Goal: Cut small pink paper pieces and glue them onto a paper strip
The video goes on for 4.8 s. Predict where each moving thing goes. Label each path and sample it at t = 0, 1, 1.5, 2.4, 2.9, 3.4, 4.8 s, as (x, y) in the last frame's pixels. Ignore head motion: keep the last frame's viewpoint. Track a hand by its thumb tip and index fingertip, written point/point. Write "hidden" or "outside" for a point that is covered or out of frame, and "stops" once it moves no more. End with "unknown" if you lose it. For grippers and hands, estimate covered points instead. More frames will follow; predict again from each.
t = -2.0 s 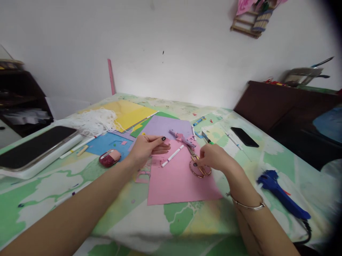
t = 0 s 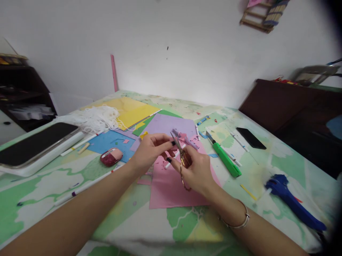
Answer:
left hand: (176, 143)/(179, 144) (175, 143)/(179, 143) (174, 144)/(178, 145) (174, 144)/(175, 145) (172, 144)/(174, 145) (171, 143)/(173, 144) (169, 145)/(171, 146)

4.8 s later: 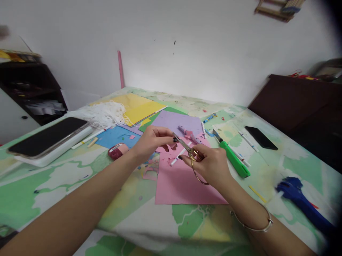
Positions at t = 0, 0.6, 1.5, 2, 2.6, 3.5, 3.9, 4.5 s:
left hand: (176, 141)/(177, 143) (176, 140)/(177, 141) (180, 135)/(178, 130) (181, 137)/(181, 136) stops

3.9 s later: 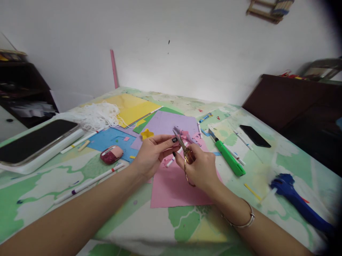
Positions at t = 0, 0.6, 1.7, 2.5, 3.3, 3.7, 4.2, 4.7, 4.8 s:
gold-handled scissors: (185, 151) (187, 152) (188, 153) (188, 152) (188, 153) (188, 153) (193, 148) (191, 148) (193, 146)
small pink paper piece: (177, 139) (177, 138) (175, 138) (172, 138) (170, 139) (169, 139) (172, 140) (172, 140) (173, 142)
right hand: (177, 154)/(186, 157) (178, 153)/(187, 158) (180, 154)/(191, 160) (181, 154)/(190, 158) (182, 154)/(192, 160) (182, 154)/(192, 159) (184, 149)/(196, 157) (182, 150)/(184, 152) (183, 147)/(186, 151)

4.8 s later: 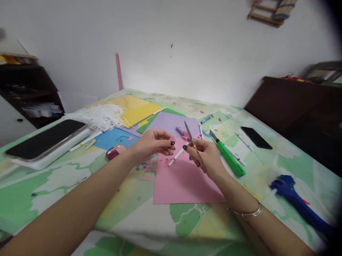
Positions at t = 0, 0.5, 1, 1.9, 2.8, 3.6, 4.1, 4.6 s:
gold-handled scissors: (194, 146) (190, 148) (193, 145) (188, 151) (189, 151) (189, 153) (188, 154) (187, 156)
small pink paper piece: (175, 142) (180, 154) (182, 149) (179, 139) (181, 141) (177, 141) (173, 141) (172, 141)
left hand: (175, 144)/(174, 142) (181, 156)/(179, 158) (182, 149)/(182, 151) (180, 139)/(179, 140) (181, 141)/(180, 141) (178, 143)/(180, 143) (177, 145)/(179, 144) (174, 147)/(178, 145)
right hand: (185, 147)/(187, 150) (182, 155)/(183, 154) (184, 148)/(186, 151) (179, 156)/(190, 158) (180, 154)/(188, 159) (180, 156)/(191, 162) stops

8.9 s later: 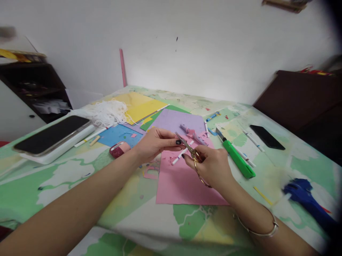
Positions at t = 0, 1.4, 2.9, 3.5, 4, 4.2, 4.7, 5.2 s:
gold-handled scissors: (193, 153) (193, 155) (194, 159) (194, 160) (194, 162) (194, 162) (199, 151) (195, 157)
small pink paper piece: (180, 138) (175, 141) (171, 149) (170, 152) (170, 156) (170, 156) (172, 145) (170, 137)
left hand: (181, 142)/(184, 141) (178, 147)/(179, 145) (171, 154)/(176, 154) (170, 157)/(174, 158) (168, 160)/(173, 161) (168, 161)/(173, 162) (172, 148)/(174, 150) (169, 139)/(173, 138)
right hand: (186, 155)/(199, 163) (187, 157)/(199, 165) (188, 164)/(201, 167) (189, 165)/(200, 167) (190, 167)/(199, 169) (190, 167)/(199, 168) (193, 156)/(205, 161) (197, 161)/(200, 164)

